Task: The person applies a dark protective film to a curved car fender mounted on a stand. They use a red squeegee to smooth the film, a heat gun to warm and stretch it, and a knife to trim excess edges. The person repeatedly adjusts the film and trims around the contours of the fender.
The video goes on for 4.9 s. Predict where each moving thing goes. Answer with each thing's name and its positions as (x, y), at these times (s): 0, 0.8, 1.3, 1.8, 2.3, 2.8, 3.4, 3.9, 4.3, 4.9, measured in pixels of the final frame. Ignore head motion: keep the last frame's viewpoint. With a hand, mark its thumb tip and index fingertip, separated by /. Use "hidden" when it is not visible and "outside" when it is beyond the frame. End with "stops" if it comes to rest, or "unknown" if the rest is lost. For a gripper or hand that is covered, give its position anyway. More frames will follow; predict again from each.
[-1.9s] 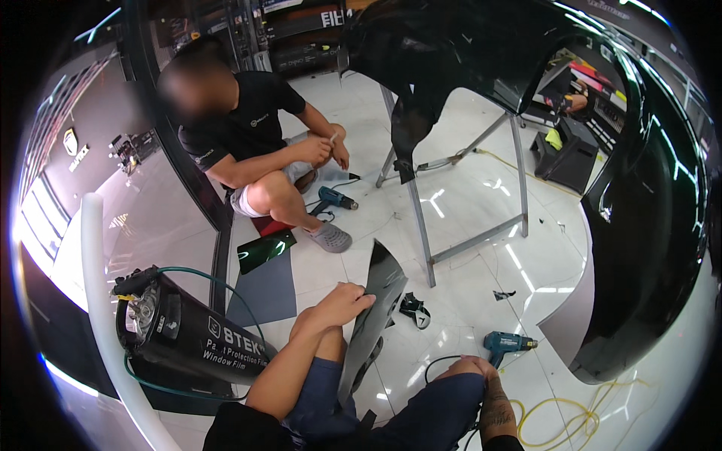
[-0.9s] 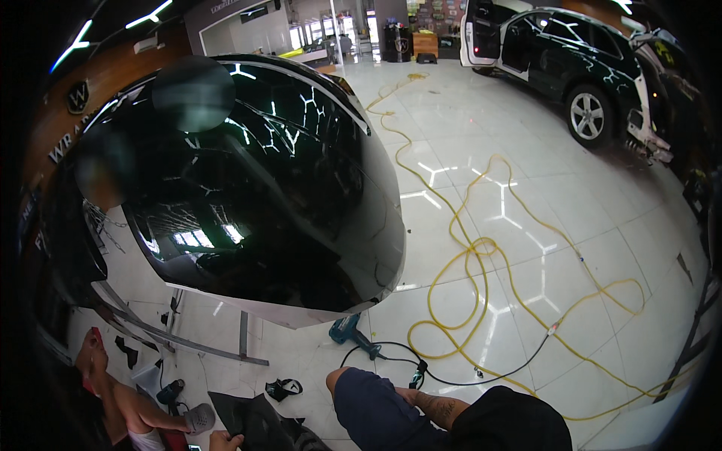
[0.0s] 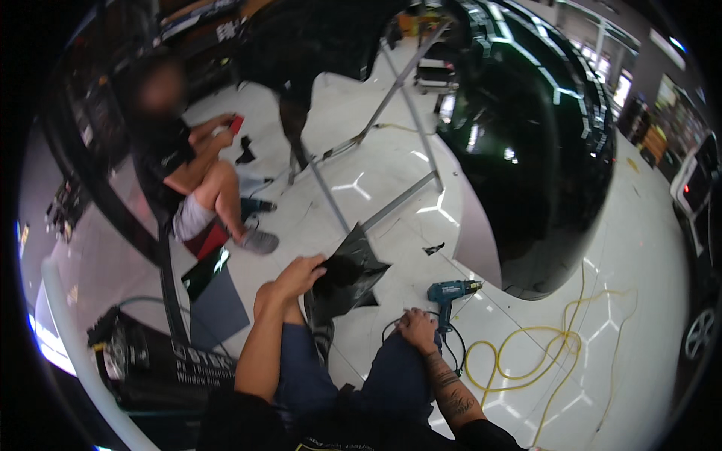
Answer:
dark green glossy film piece: (344, 280) (344, 280) (429, 242) (453, 214) (458, 218) (462, 236) (425, 244) (349, 274) (342, 294) (347, 299)
left hand: (322, 272)/(321, 265) (305, 240)/(313, 230) (334, 206)/(332, 204) (422, 137)/(426, 122) (427, 119)/(426, 102) (435, 111)/(431, 99) (330, 84)/(334, 94) (278, 193)/(283, 204) (319, 214)/(312, 227) (390, 267)/(372, 265)
right hand: (397, 325)/(406, 310) (382, 304)/(379, 308) (466, 315)/(468, 309) (467, 279)/(462, 278) (471, 277)/(464, 282) (468, 294)/(462, 296) (438, 305)/(433, 307) (382, 327)/(388, 335) (372, 334)/(379, 333) (387, 303)/(406, 276)

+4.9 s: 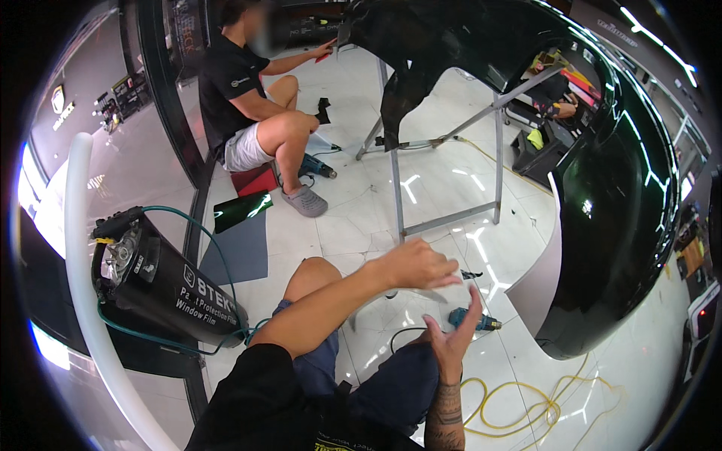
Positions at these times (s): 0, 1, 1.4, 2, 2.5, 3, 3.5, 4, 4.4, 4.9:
dark green glossy film piece: (400, 295) (413, 302) (389, 310) (372, 313) (356, 264) (360, 223) (398, 230) (381, 223) (386, 241) (372, 253)
left hand: (455, 282)/(439, 273) (450, 278)/(447, 271) (444, 273)/(441, 268) (416, 245)/(415, 245) (393, 200)/(394, 200) (421, 218)/(427, 194) (436, 210)/(451, 191) (420, 182)/(432, 180) (439, 199)/(442, 201) (439, 230)/(439, 236)
right hand: (431, 313)/(461, 295) (469, 263)/(459, 261) (455, 273)/(447, 269) (423, 246)/(420, 245) (407, 200)/(408, 204) (434, 211)/(438, 205) (446, 205)/(456, 193) (408, 202)/(424, 197) (419, 206)/(436, 208) (425, 238)/(439, 249)

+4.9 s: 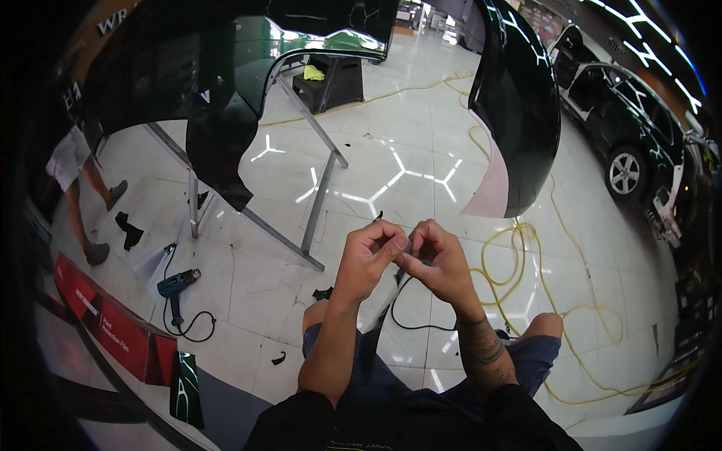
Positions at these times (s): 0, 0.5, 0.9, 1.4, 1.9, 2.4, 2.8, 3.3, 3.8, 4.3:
dark green glossy film piece: (378, 316) (384, 318) (402, 327) (439, 324) (499, 294) (470, 269) (409, 233) (270, 254) (422, 291) (467, 290)
white film backing sheet: hidden hidden hidden hidden hidden (469, 277) (432, 275) (412, 273) hidden hidden
left hand: (404, 238)/(403, 242) (410, 261)/(410, 270) (441, 261)/(436, 264) (461, 258)/(455, 261) (490, 253)/(487, 253) (469, 248)/(461, 247) (315, 149)/(344, 154) (91, 92)/(118, 85) unknown
right hand: (397, 256)/(417, 250) (413, 275)/(424, 273) (442, 267)/(440, 262) (464, 268)/(462, 259) (500, 258)/(494, 251) (476, 263)/(471, 267) (493, 271)/(488, 276) (487, 263)/(489, 264) (519, 274)/(529, 252) (482, 402)/(509, 313)

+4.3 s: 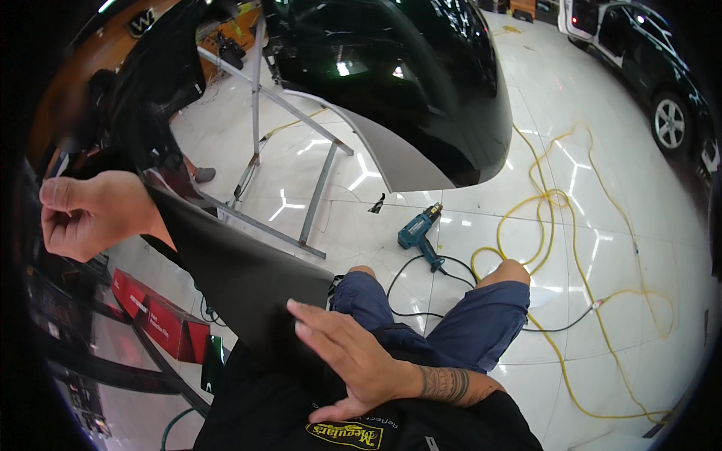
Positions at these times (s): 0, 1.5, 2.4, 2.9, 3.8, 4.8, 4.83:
dark green glossy film piece: (248, 282) (394, 155) (385, 203) (395, 161) (405, 139) (394, 139) (394, 139)
left hand: (41, 188)/(52, 197) (268, 77)/(254, 51) (278, 161)/(269, 156) (275, 98)/(266, 106) (283, 90)/(274, 105) (316, 379)/(316, 383) (317, 380)/(317, 384)
right hand: (307, 407)/(304, 318) (506, 176)/(510, 184) (503, 225)/(509, 220) (509, 160)/(511, 156) (511, 125)/(517, 126) (522, 230)/(525, 224) (512, 236)/(515, 231)

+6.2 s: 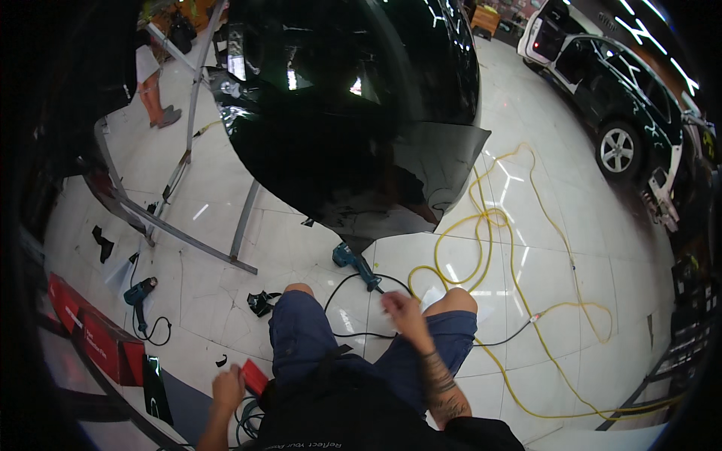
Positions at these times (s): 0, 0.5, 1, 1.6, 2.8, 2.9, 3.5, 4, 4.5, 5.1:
dark green glossy film piece: (355, 175) (355, 175) (355, 169) (354, 168) (343, 161) (345, 165) (343, 163) (346, 160) (350, 167) (358, 172)
red squeegee with blue edge: (255, 378) (405, 288) (442, 159) (442, 252) (459, 272) (452, 263) (399, 216) (444, 265) (429, 200) (406, 205)
left hand: (250, 378)/(244, 377) (264, 201)/(262, 170) (340, 224)/(338, 208) (365, 243)/(363, 240) (326, 242)/(309, 206) (280, 217)/(284, 181) (263, 192)/(298, 154) (302, 213)/(305, 183) (353, 231)/(346, 212) (371, 256)/(367, 246)
right hand: (382, 303)/(381, 296) (397, 286)/(401, 271) (432, 163)/(435, 150) (439, 236)/(440, 229) (459, 247)/(457, 231) (452, 249)/(451, 227) (381, 237)/(368, 213) (438, 263)/(438, 257) (428, 212)/(427, 194) (412, 214)/(415, 206)

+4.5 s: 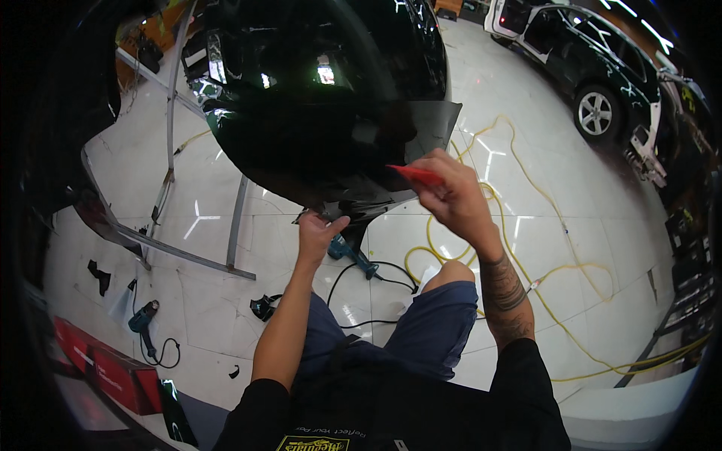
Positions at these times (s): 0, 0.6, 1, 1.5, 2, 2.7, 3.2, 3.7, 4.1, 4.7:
red squeegee with blue edge: (417, 176) (395, 186) (395, 185) (398, 187) (397, 188) (388, 188) (380, 194) (371, 195) (377, 191) (380, 187)
left hand: (347, 219)/(338, 202) (368, 241)/(362, 232) (371, 247)/(366, 235) (372, 255)/(371, 243) (376, 259)/(375, 248) (358, 244)/(358, 235) (364, 254)/(364, 246) (373, 258)/(368, 251) (368, 257)/(361, 256) (361, 249)/(360, 241)
right hand: (418, 188)/(415, 170) (403, 194)/(404, 185) (401, 194)/(403, 185) (404, 194)/(405, 185) (403, 194)/(404, 185) (394, 197)/(393, 186) (386, 202)/(385, 191) (380, 203)/(381, 194) (383, 199)/(383, 189) (392, 196)/(384, 182)

